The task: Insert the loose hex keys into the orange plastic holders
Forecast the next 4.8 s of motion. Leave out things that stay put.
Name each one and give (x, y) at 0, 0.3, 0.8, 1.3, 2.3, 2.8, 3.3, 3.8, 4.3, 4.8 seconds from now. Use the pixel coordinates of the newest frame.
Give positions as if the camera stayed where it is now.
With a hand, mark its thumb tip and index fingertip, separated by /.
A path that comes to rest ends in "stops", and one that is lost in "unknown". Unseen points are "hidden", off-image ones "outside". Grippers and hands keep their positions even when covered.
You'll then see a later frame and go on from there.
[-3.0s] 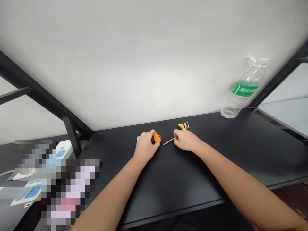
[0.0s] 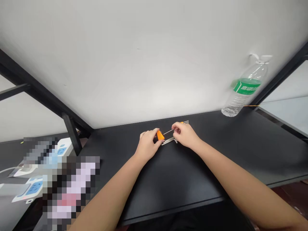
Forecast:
orange hex key holder: (160, 135) (160, 135) (164, 138) (164, 138) (162, 137) (164, 139) (164, 139) (161, 137) (162, 138) (165, 140)
silver hex key: (168, 132) (169, 139) hidden hidden hidden hidden hidden hidden hidden hidden
thin silver hex key: hidden hidden hidden hidden hidden hidden (167, 135) (174, 135) (171, 137) hidden
left hand: (162, 139)/(161, 130) (162, 140)/(161, 130) (167, 142)/(165, 132) (166, 142)/(165, 133) (163, 141)/(163, 131) (167, 143)/(167, 134) (166, 144)/(166, 135) (164, 142)/(163, 132) (164, 143)/(163, 133) (167, 144)/(167, 135)
right hand: (176, 133)/(172, 131) (176, 137)/(174, 137) (170, 136)/(168, 137) (172, 136)/(169, 136) (173, 136)/(169, 136) (169, 136)/(166, 137) (171, 137)/(168, 137) (181, 134)/(178, 135) (173, 140)/(172, 138) (171, 136)/(168, 135)

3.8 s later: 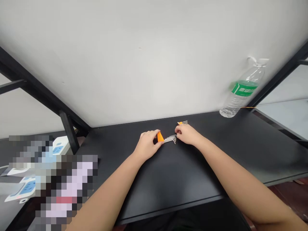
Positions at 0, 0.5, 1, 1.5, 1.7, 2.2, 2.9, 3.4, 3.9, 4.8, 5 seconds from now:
orange hex key holder: (160, 137) (161, 138) (163, 140) (160, 137) (160, 137) (160, 136) (159, 136) (158, 133) (156, 131) (160, 138) (160, 137)
large silver hex key: (168, 141) (168, 141) (168, 141) (168, 141) (168, 141) (168, 141) (168, 141) (165, 146) (165, 133) (163, 141) (163, 142)
tiny silver hex key: hidden hidden (166, 134) (172, 133) (171, 134) (171, 132) hidden hidden hidden hidden hidden
left hand: (162, 142)/(162, 132) (163, 143)/(162, 133) (165, 144)/(166, 136) (162, 141)/(161, 132) (162, 141)/(161, 132) (162, 141)/(161, 131) (162, 140)/(160, 131) (159, 137)/(158, 128) (158, 135)/(157, 126) (161, 143)/(163, 135) (159, 142)/(162, 134)
right hand: (179, 134)/(177, 135) (172, 140)/(171, 139) (170, 136)/(166, 135) (178, 135)/(175, 135) (178, 135)/(173, 134) (176, 133)/(173, 133) (177, 136)/(173, 138) (174, 143)/(171, 145) (172, 131)/(168, 134) (166, 141)/(162, 141) (165, 139)/(165, 139)

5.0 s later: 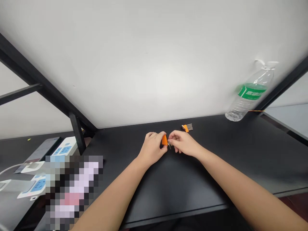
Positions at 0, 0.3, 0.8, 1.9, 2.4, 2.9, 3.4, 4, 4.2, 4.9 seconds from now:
left hand: (164, 145)/(167, 137) (162, 143)/(164, 133) (161, 141)/(162, 132) (165, 144)/(167, 135) (162, 142)/(164, 132) (162, 144)/(164, 134) (162, 144)/(165, 135) (167, 145)/(169, 137) (166, 143)/(168, 135) (161, 141)/(164, 131)
right hand: (170, 141)/(170, 142) (177, 143)/(177, 145) (177, 138)/(176, 141) (172, 143)/(167, 144) (178, 140)/(179, 143) (176, 137)/(174, 141) (176, 139)/(173, 144) (168, 142)/(171, 145) (167, 142)/(168, 145) (179, 143)/(178, 146)

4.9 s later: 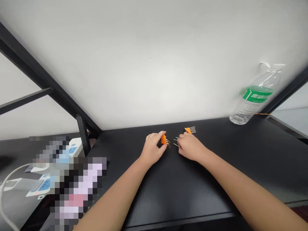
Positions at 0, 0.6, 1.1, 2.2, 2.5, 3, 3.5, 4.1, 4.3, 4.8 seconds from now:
orange hex key holder: (164, 139) (167, 142) (167, 143) (167, 141) (167, 141) (168, 142) (168, 145) (171, 147) (171, 147) (167, 141)
silver hex key: (176, 145) (171, 140) (172, 141) hidden hidden hidden hidden hidden hidden hidden
left hand: (164, 143)/(167, 132) (167, 147)/(170, 136) (168, 148)/(171, 138) (167, 145)/(171, 135) (167, 145)/(171, 135) (168, 146)/(170, 137) (169, 149)/(172, 138) (171, 152)/(175, 142) (172, 152)/(175, 142) (167, 145)/(171, 135)
right hand: (182, 145)/(181, 148) (176, 141)/(174, 144) (177, 142)/(176, 147) (182, 140)/(181, 141) (183, 145)/(182, 146) (178, 141)/(177, 144) (179, 141)/(179, 147) (174, 145)/(174, 147) (172, 145)/(177, 146) (183, 139)/(181, 140)

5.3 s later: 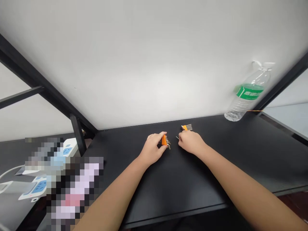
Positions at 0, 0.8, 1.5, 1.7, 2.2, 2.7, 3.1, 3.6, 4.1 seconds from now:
orange hex key holder: (164, 141) (165, 141) (166, 144) (167, 146) (167, 144) (164, 140) (164, 140) (165, 141) (167, 144)
thin silver hex key: (177, 138) (170, 138) hidden hidden hidden hidden hidden hidden hidden
tiny silver hex key: hidden hidden hidden hidden hidden (178, 140) (176, 142) (173, 141) (171, 140)
left hand: (164, 145)/(168, 134) (166, 145)/(168, 135) (167, 149)/(171, 139) (167, 150)/(171, 142) (169, 148)/(171, 137) (164, 145)/(166, 134) (165, 145)/(165, 132) (165, 146)/(168, 137) (167, 148)/(171, 140)
right hand: (183, 140)/(183, 143) (176, 139)/(175, 143) (175, 144)/(173, 148) (171, 141)/(168, 145) (167, 138)/(171, 143) (179, 142)/(180, 141) (180, 144)/(180, 145) (179, 148)/(179, 148) (175, 144)/(175, 145)

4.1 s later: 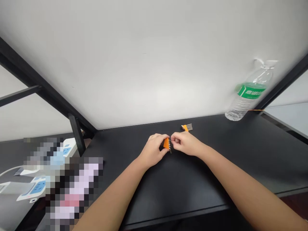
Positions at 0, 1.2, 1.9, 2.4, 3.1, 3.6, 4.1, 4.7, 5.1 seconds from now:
orange hex key holder: (167, 144) (169, 145) (160, 135) stops
orange hex key holder: (185, 128) (185, 128) (175, 135) (167, 141) (168, 144) (165, 143) (168, 146) (164, 143) (166, 143)
left hand: (167, 147)/(171, 139) (169, 148)/(171, 138) (158, 139)/(160, 126) (171, 147)/(170, 136) (172, 149)/(171, 144) (168, 150)/(167, 144) (173, 152)/(171, 145) (168, 149)/(166, 146) (169, 149)/(168, 143)
right hand: (175, 143)/(175, 144) (169, 139)/(175, 140) (181, 132)/(178, 134) (171, 135)/(172, 136) (174, 140)/(173, 140) (182, 137)/(180, 136) (172, 143)/(172, 142) (181, 137)/(185, 135) (183, 138)/(180, 139)

